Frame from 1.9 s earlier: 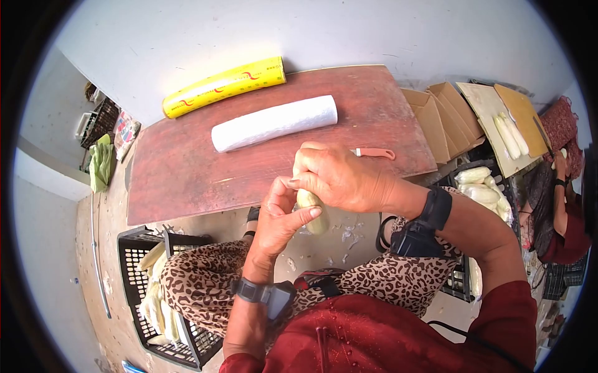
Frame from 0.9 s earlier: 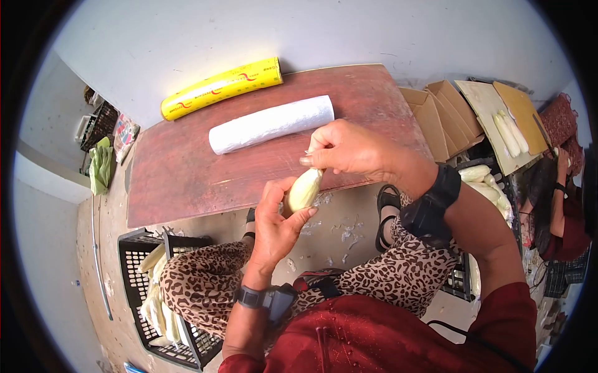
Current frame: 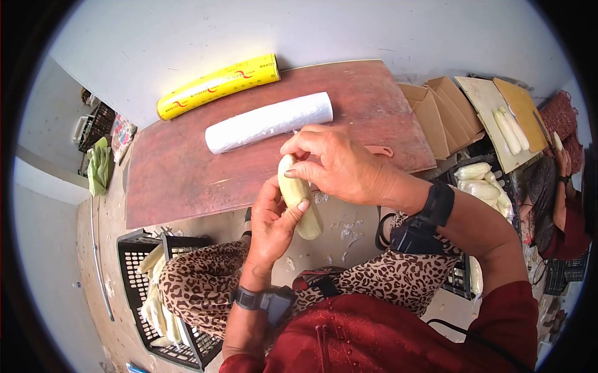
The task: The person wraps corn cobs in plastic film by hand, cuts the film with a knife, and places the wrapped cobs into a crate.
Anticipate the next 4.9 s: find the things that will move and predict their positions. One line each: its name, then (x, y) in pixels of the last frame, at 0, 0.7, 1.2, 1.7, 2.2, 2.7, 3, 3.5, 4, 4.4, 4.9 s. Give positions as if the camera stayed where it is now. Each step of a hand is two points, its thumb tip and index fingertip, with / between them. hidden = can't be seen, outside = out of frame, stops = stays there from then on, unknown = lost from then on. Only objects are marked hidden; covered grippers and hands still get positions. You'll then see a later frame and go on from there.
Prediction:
film-wrapped corn cob: (299, 197) (312, 213) (308, 209) (306, 202) (309, 205) (266, 190) (247, 189) (250, 191) (222, 207) (108, 269) (150, 309)
left hand: (307, 201)/(296, 175) (317, 219)/(313, 190) (316, 213)/(314, 188) (316, 211)/(304, 184) (316, 206)/(309, 186) (246, 185)/(250, 171) (214, 186)/(225, 175) (212, 188)/(226, 175) (214, 200)/(228, 187) (92, 274)/(98, 256) (141, 308)/(147, 305)
right hand: (295, 166)/(290, 153) (311, 172)/(310, 173) (304, 155)/(320, 152) (303, 178)/(321, 169) (293, 175)/(303, 163) (293, 181)/(294, 161) (300, 204)/(283, 174) (299, 211)/(281, 181) (274, 231)/(246, 202) (278, 209)/(261, 194) (283, 196)/(273, 186)

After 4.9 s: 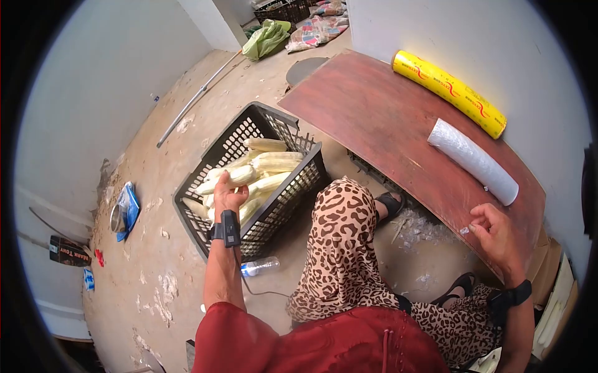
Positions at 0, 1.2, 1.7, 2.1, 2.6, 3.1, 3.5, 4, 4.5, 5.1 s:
film-wrapped corn cob: (229, 179) (268, 165) (272, 164) (276, 161) (282, 160) hidden hidden hidden hidden hidden
left hand: (224, 171)/(229, 173) (274, 171)/(271, 163) (269, 177)/(269, 169) (274, 173)/(272, 166) (283, 170)/(281, 158) (285, 142)/(286, 132) (410, 146)/(419, 125) (482, 249)/(494, 234) (456, 260)/(466, 250) (479, 251)/(483, 241)
right hand: (475, 229)/(476, 217) (472, 223)/(474, 215) (476, 233)/(478, 225) (475, 234)/(477, 229) (474, 235)/(475, 228) (475, 245)/(477, 238) (488, 250)/(493, 244) (512, 262)/(515, 254) (547, 293)/(555, 290) unknown

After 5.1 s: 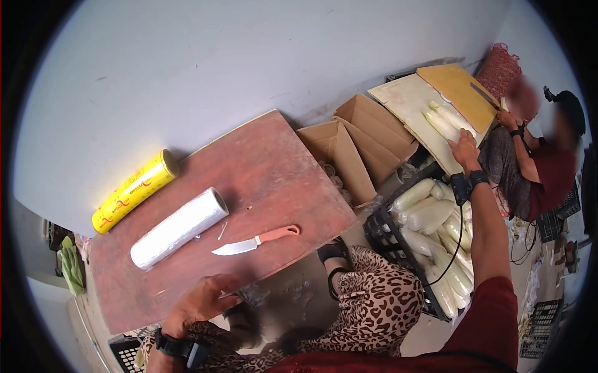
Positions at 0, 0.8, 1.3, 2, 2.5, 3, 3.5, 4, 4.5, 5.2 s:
pale corn cob: (442, 128) (437, 128) (434, 134) (439, 137) (334, 178) (220, 315) (183, 299) (199, 223) (206, 219) (217, 230)
left hand: (238, 301)/(239, 282) (233, 298)/(235, 279) (230, 310)/(233, 286) (233, 308)/(235, 287) (235, 314)/(209, 269) (236, 347)/(221, 312) (215, 348)/(210, 323) (137, 272)/(162, 275) (155, 276)/(158, 277) (157, 283)/(159, 286)
right hand: (450, 143)/(462, 129) (443, 149)/(457, 135) (441, 158)/(453, 136) (436, 152)/(451, 146) (370, 184)/(368, 180) (210, 341)/(206, 305) (179, 340)/(171, 305) (181, 244)/(185, 227) (188, 243)/(194, 219) (205, 252)/(206, 229)

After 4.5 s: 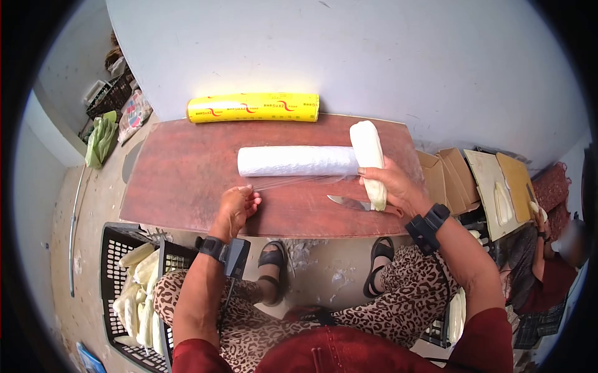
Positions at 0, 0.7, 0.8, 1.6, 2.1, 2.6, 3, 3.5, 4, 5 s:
pale corn cob: (370, 164) (366, 178) (366, 178) (359, 182) (361, 185) (356, 181) (359, 183) (365, 135) (384, 76) (355, 236)
white roll of plastic film: (299, 161) (295, 162) (296, 162) (294, 163) (295, 162) (294, 162) (296, 163) (302, 145) (303, 130) (301, 139)
left hand: (249, 186)/(252, 189) (249, 193)/(249, 197) (248, 193)/(249, 197) (249, 192)/(249, 197) (249, 193)/(250, 197) (249, 194)/(250, 197) (250, 194)/(251, 196) (248, 134)/(248, 137) (233, 87)/(234, 88) (244, 231)/(243, 234)
right hand: (361, 171)/(359, 158) (363, 185)/(356, 172) (363, 184)/(355, 172) (356, 190)/(349, 183) (358, 192)/(351, 182) (353, 189)/(347, 180) (356, 192)/(349, 182) (360, 139)/(355, 132) (375, 80)/(370, 72) (357, 258)/(356, 235)

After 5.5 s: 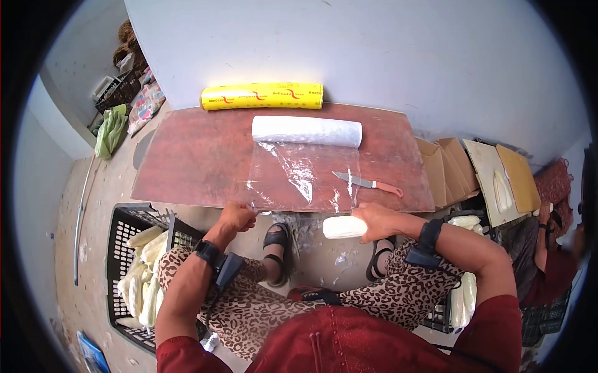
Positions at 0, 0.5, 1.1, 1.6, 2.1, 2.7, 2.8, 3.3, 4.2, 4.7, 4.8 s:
pale corn cob: (355, 227) (298, 193) (297, 193) (298, 190) (300, 186) (301, 187) (306, 188) stops
left hand: (257, 212)/(254, 215) (256, 213)/(254, 217) (251, 214)/(248, 219) (248, 187)/(252, 189) (253, 176)/(258, 177) (282, 190)/(283, 173) (282, 191)/(281, 177) (282, 190)/(278, 183) (281, 186)/(276, 183) (282, 181)/(276, 181) (282, 180)/(276, 181)
right hand: (363, 241)/(356, 222) (310, 216)/(302, 185) (305, 208)/(300, 181) (306, 218)/(307, 178) (315, 199)/(307, 178) (315, 190)/(307, 177) (317, 177)/(316, 171) (330, 221)/(338, 201) (336, 184)/(338, 180) (342, 176)/(345, 173) (347, 168)/(350, 165)

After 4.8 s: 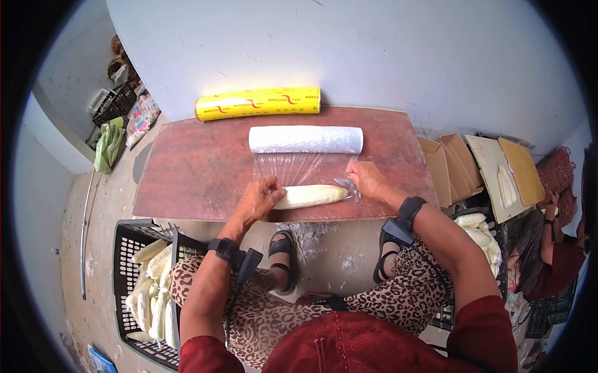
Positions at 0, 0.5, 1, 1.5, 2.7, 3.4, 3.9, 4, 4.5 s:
left hand: (283, 192)/(277, 193) (282, 190)/(277, 191) (276, 182)/(273, 183) (246, 171)/(243, 168) (255, 203)/(252, 202) (268, 195)/(269, 175) (269, 199)/(271, 192) (267, 199)/(268, 196) (264, 190)/(266, 185)
right hand: (349, 175)/(352, 170) (315, 197)/(315, 184) (312, 208)/(303, 182) stops

